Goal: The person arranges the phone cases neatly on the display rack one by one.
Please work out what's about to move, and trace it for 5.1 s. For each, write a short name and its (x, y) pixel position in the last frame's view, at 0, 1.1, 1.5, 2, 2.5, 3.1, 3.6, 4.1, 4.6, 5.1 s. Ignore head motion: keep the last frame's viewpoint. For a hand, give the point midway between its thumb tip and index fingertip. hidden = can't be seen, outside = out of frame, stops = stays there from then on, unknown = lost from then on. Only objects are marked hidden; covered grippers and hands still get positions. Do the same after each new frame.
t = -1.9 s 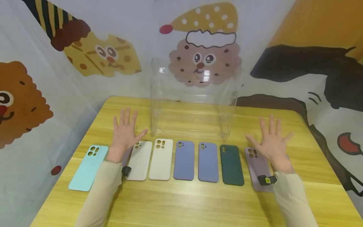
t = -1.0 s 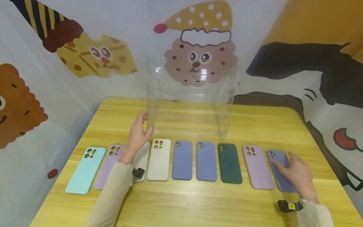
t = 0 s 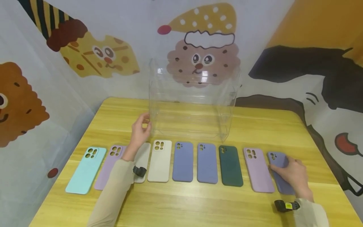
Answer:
periwinkle blue phone case: (282, 172) (269, 144) (258, 133) (241, 121) (218, 108) (187, 82) (177, 71) (171, 76) stops
right hand: (282, 162) (271, 132) (260, 121) (242, 110) (219, 96) (188, 70) (178, 62) (172, 69) (170, 69) (175, 68)

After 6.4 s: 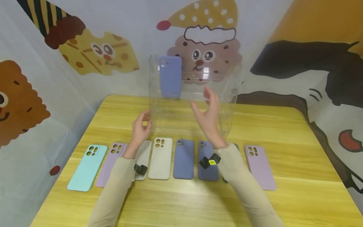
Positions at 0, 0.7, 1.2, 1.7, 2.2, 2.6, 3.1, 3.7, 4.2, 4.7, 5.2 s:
lilac phone case: (260, 167) (260, 167) (260, 167) (260, 167) (258, 167) (259, 167) (258, 167) (260, 154) (250, 141) (231, 125) (208, 108)
right hand: (199, 94) (216, 123) (237, 137) (257, 147) (261, 155) (259, 155) (259, 156) (263, 141) (253, 128) (232, 113) (209, 96)

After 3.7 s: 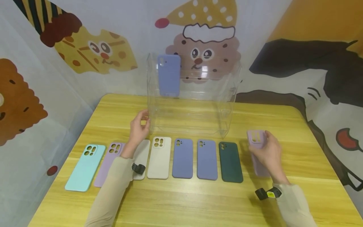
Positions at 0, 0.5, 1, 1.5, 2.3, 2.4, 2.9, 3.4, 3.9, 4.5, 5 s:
lilac phone case: (259, 153) (249, 140) (230, 125) (207, 107) (201, 70) (201, 68) (198, 70) (198, 74) stops
right hand: (261, 140) (252, 127) (232, 112) (208, 95) (204, 56) (205, 54) (203, 56) (200, 62) (200, 62) (201, 66) (201, 81)

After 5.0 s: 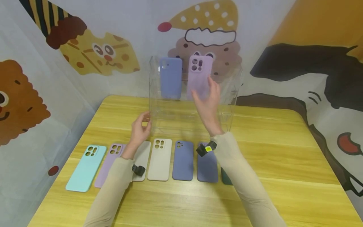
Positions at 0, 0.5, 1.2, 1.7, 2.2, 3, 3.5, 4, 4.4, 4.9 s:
dark green phone case: (225, 175) (225, 175) (225, 175) (225, 175) (225, 175) (229, 165) (230, 166) (232, 165) (230, 163) (227, 155)
right hand: (202, 83) (204, 97) (211, 114) (218, 128) (224, 143) (228, 151) (230, 152) (231, 151) (229, 149) (226, 141)

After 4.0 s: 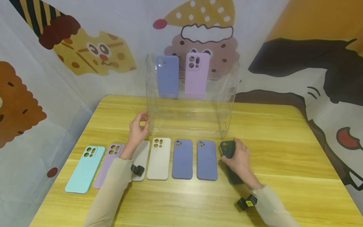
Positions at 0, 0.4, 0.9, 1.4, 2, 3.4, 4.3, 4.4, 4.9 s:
dark green phone case: (231, 163) (230, 161) (226, 153) (219, 140) (214, 114) (219, 63) (219, 73) (219, 73) (219, 78)
right hand: (230, 148) (228, 147) (225, 139) (220, 125) (215, 99) (224, 47) (223, 58) (222, 59) (222, 64)

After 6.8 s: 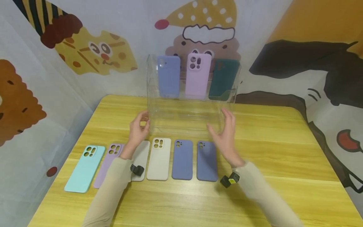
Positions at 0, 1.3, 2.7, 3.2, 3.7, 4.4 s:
periwinkle blue phone case: (207, 161) (207, 161) (210, 161) (209, 151) (200, 139) (183, 108)
right hand: (216, 117) (208, 147) (207, 147) (207, 137) (200, 125) (185, 95)

